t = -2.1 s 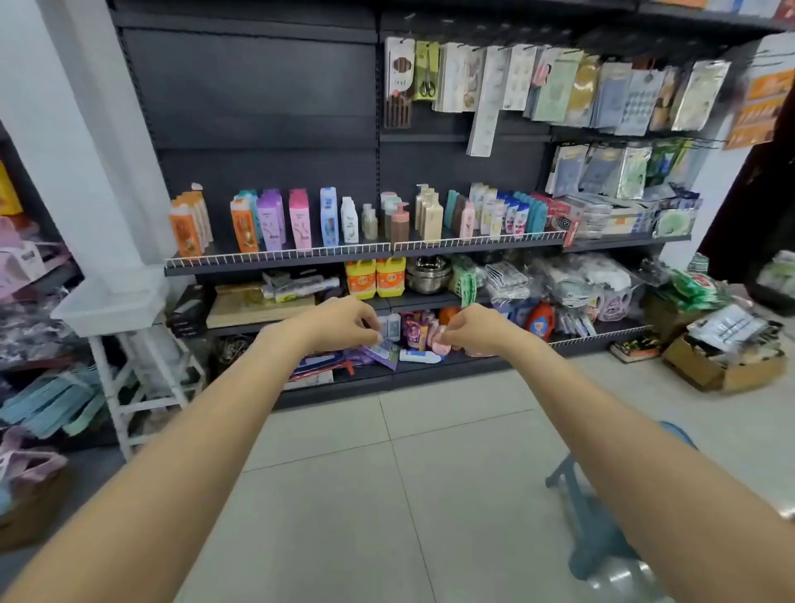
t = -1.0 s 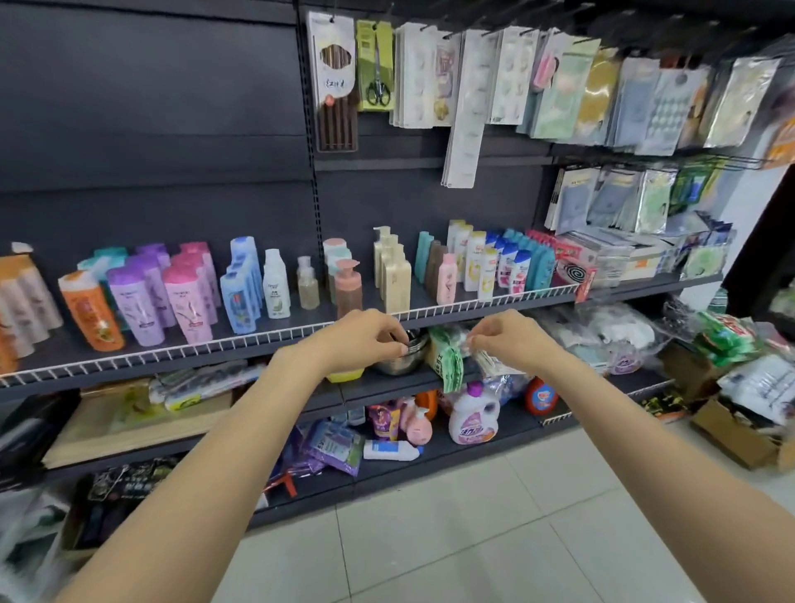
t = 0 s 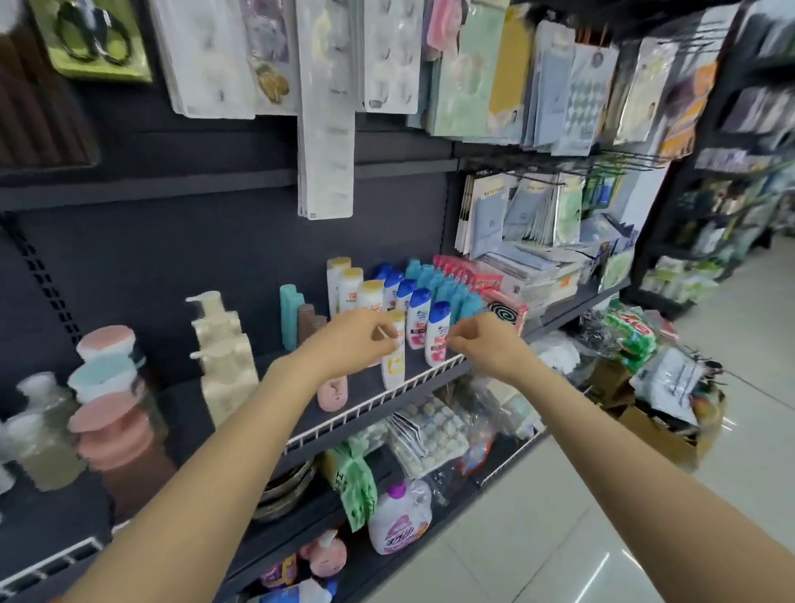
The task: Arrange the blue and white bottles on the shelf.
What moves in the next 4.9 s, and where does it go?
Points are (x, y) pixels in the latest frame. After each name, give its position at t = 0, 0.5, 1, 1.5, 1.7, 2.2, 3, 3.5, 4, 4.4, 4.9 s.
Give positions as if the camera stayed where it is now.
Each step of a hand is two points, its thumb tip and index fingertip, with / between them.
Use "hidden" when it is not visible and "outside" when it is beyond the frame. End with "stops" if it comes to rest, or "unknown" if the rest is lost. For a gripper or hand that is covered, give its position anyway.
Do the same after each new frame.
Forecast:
teal shampoo bottle: hidden (413, 270) (413, 270) (413, 270) (413, 270) (412, 269) (411, 263) (415, 232) (412, 219) (417, 217) (417, 212)
left hand: (397, 341)/(400, 337) (469, 283)/(464, 287) (439, 249)/(438, 254) (415, 250)/(415, 254) (406, 255)/(403, 257) (392, 269)/(380, 261) (395, 268)/(382, 261) (402, 234)/(400, 241) (403, 217)/(394, 226) (424, 224)/(408, 199) (417, 222)/(412, 197)
right hand: (451, 336)/(448, 345) (512, 281)/(512, 290) (472, 244)/(469, 251) (437, 238)/(433, 244) (426, 241)/(423, 247) (412, 256)/(402, 253) (410, 247)/(403, 243) (424, 206)/(417, 202) (433, 205)/(424, 198) (434, 211)/(426, 211) (433, 209)/(424, 204)

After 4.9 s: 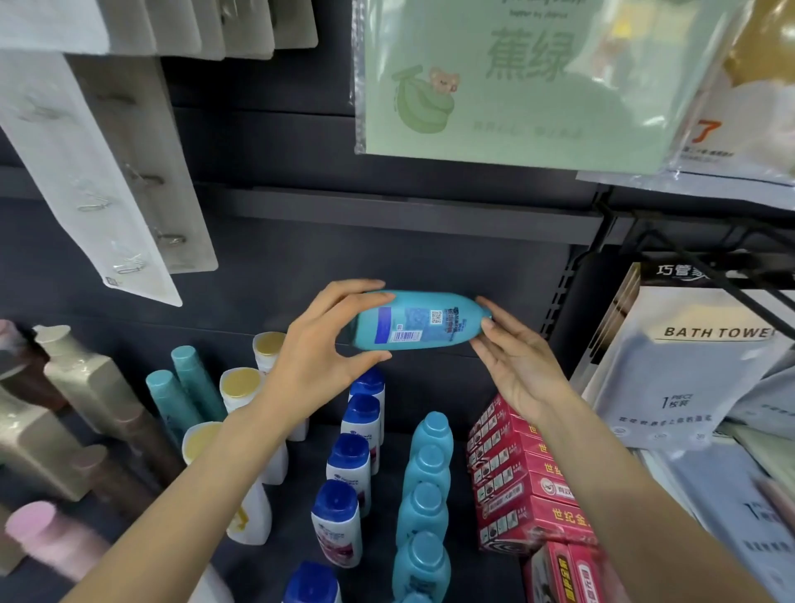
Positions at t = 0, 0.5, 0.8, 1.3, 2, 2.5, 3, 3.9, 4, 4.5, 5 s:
teal shampoo bottle: (419, 321) (414, 319) (416, 329) (431, 336) (432, 391) (428, 402) (422, 416) stops
teal shampoo bottle: (432, 435) (432, 435) (432, 435) (432, 435) (432, 435) (432, 435) (432, 435) (426, 403) (425, 388) (415, 367) (393, 376)
left hand: (386, 350)/(386, 293) (377, 324)/(370, 306) (365, 305)/(371, 330) (376, 354)/(376, 348) (371, 399)/(378, 370) (370, 398)/(378, 371) (373, 397)/(378, 372) (375, 402)/(377, 370) (381, 399)/(379, 366) (350, 356)/(366, 389) (332, 417)/(330, 343)
right hand: (480, 321)/(474, 299) (479, 318)/(468, 292) (475, 313)/(479, 311) (455, 299)/(470, 289) (428, 374)/(436, 360) (428, 396)/(434, 382) (437, 400)/(439, 385) (440, 376)/(444, 352) (448, 360)/(453, 337) (488, 350)/(486, 328) (468, 371)/(466, 354)

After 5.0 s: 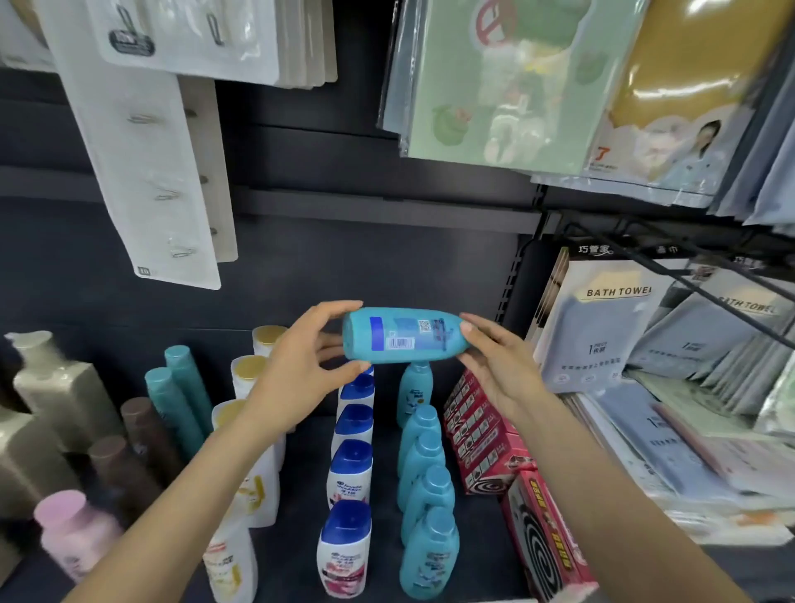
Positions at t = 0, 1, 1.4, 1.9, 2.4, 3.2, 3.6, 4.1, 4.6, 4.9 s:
teal shampoo bottle: (405, 336) (394, 323) (404, 336) (435, 347) (414, 382) (405, 393) (408, 408) stops
teal shampoo bottle: (420, 425) (420, 425) (420, 425) (420, 425) (420, 425) (420, 425) (420, 425) (417, 421) (417, 365) (408, 352)
left hand: (368, 364)/(366, 304) (326, 307)/(335, 329) (340, 332)/(357, 357) (364, 381)/(366, 366) (367, 404)/(370, 375) (365, 406)/(370, 377) (366, 405)/(369, 376) (367, 406)/(369, 376) (372, 360)/(378, 359) (346, 337)/(357, 358)
right hand: (460, 327)/(455, 318) (448, 322)/(440, 304) (456, 306)/(453, 305) (447, 321)/(460, 313) (418, 378)/(418, 361) (418, 398)/(417, 378) (420, 402)/(425, 392) (417, 397)/(419, 384) (448, 323)/(446, 317) (466, 324)/(455, 318)

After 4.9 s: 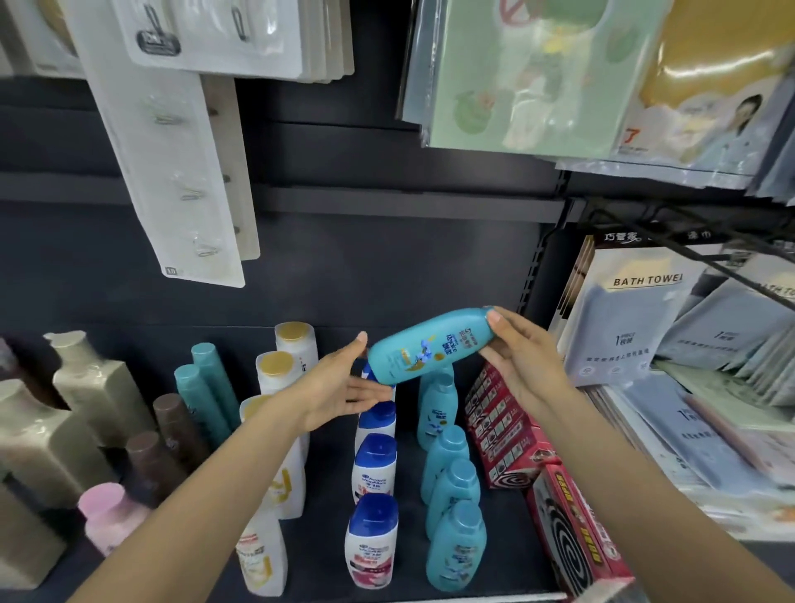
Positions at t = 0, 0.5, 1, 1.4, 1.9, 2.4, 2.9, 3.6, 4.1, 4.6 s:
teal shampoo bottle: (430, 346) (418, 332) (418, 331) (410, 329) (417, 335) (442, 341) (445, 394) (442, 420) stops
left hand: (368, 332)/(379, 353) (372, 337)/(370, 308) (372, 360)/(395, 315) (359, 342)/(354, 295) (345, 314)/(362, 347) (369, 356)/(374, 361) (384, 409)/(389, 393) (381, 407)/(389, 390) (381, 408)/(389, 390) (387, 423)/(386, 388)
right hand: (489, 317)/(478, 311) (481, 335)/(475, 317) (476, 330)/(461, 310) (475, 323)/(461, 310) (476, 313)/(473, 317) (473, 314)/(476, 300) (443, 380)/(446, 360) (446, 419)/(446, 401) (443, 421)/(442, 399) (450, 431)/(448, 415)

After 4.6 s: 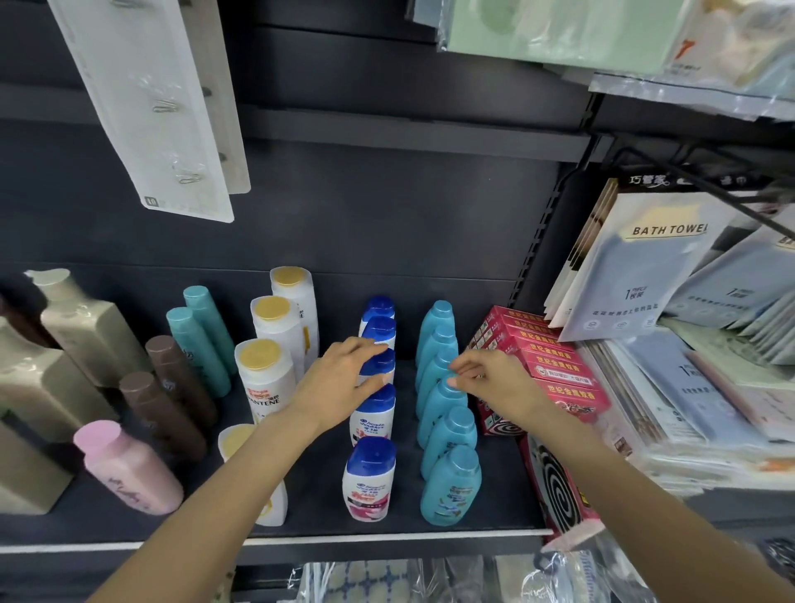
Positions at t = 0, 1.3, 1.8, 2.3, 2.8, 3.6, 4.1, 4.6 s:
teal shampoo bottle: (442, 400) (531, 365) (467, 369) (424, 382) (413, 390) (495, 380) (471, 412) (445, 426)
left hand: (387, 370)/(386, 336) (412, 338)/(440, 364) (350, 327)/(362, 330) (340, 389)/(343, 308) (325, 371)/(331, 306) (385, 373)/(385, 371) (391, 436)/(384, 378) (390, 434)/(384, 378)
right hand: (449, 379)/(448, 364) (588, 309)/(575, 302) (528, 321)/(506, 301) (495, 324)/(481, 299) (491, 319)/(474, 298) (512, 306)/(518, 296) (462, 352)/(463, 323) (449, 394)/(448, 371)

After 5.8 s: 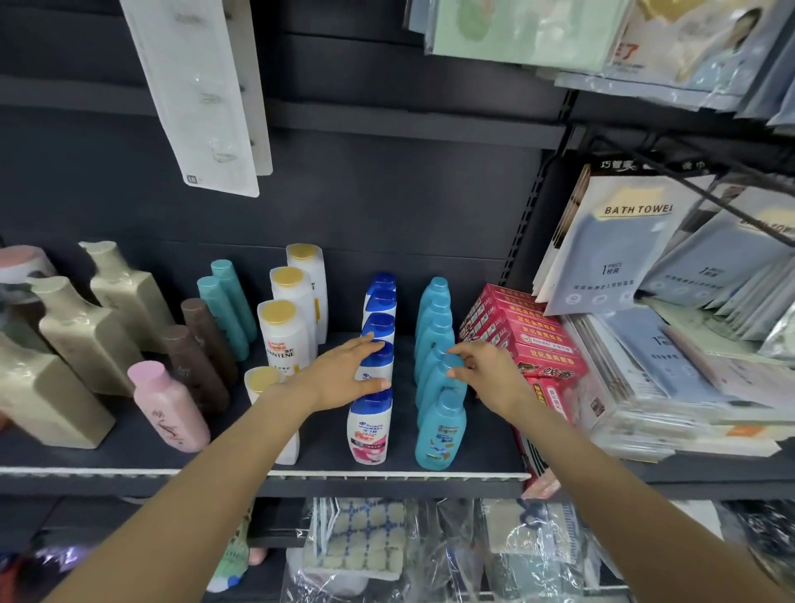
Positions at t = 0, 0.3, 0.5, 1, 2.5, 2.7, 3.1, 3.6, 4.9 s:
teal shampoo bottle: (441, 380) (439, 357) (443, 326) (439, 282) (420, 288) (430, 296) (459, 329) (439, 377) (426, 374)
teal shampoo bottle: (440, 431) (440, 431) (440, 431) (440, 431) (440, 431) (440, 431) (440, 431) (440, 431) (438, 414)
left hand: (388, 380)/(384, 338) (394, 335)/(394, 308) (397, 312)/(397, 307) (377, 276)/(389, 296) (349, 281)/(367, 298) (368, 297)/(388, 320) (383, 364)/(378, 329) (386, 384)/(380, 340) (385, 381)/(378, 340)
right hand: (449, 368)/(447, 344) (454, 321)/(452, 300) (477, 283)/(469, 271) (510, 262)/(504, 242) (483, 281)/(487, 267) (481, 269)/(482, 250) (474, 307)/(477, 284) (443, 375)/(446, 350) (447, 385)/(460, 374)

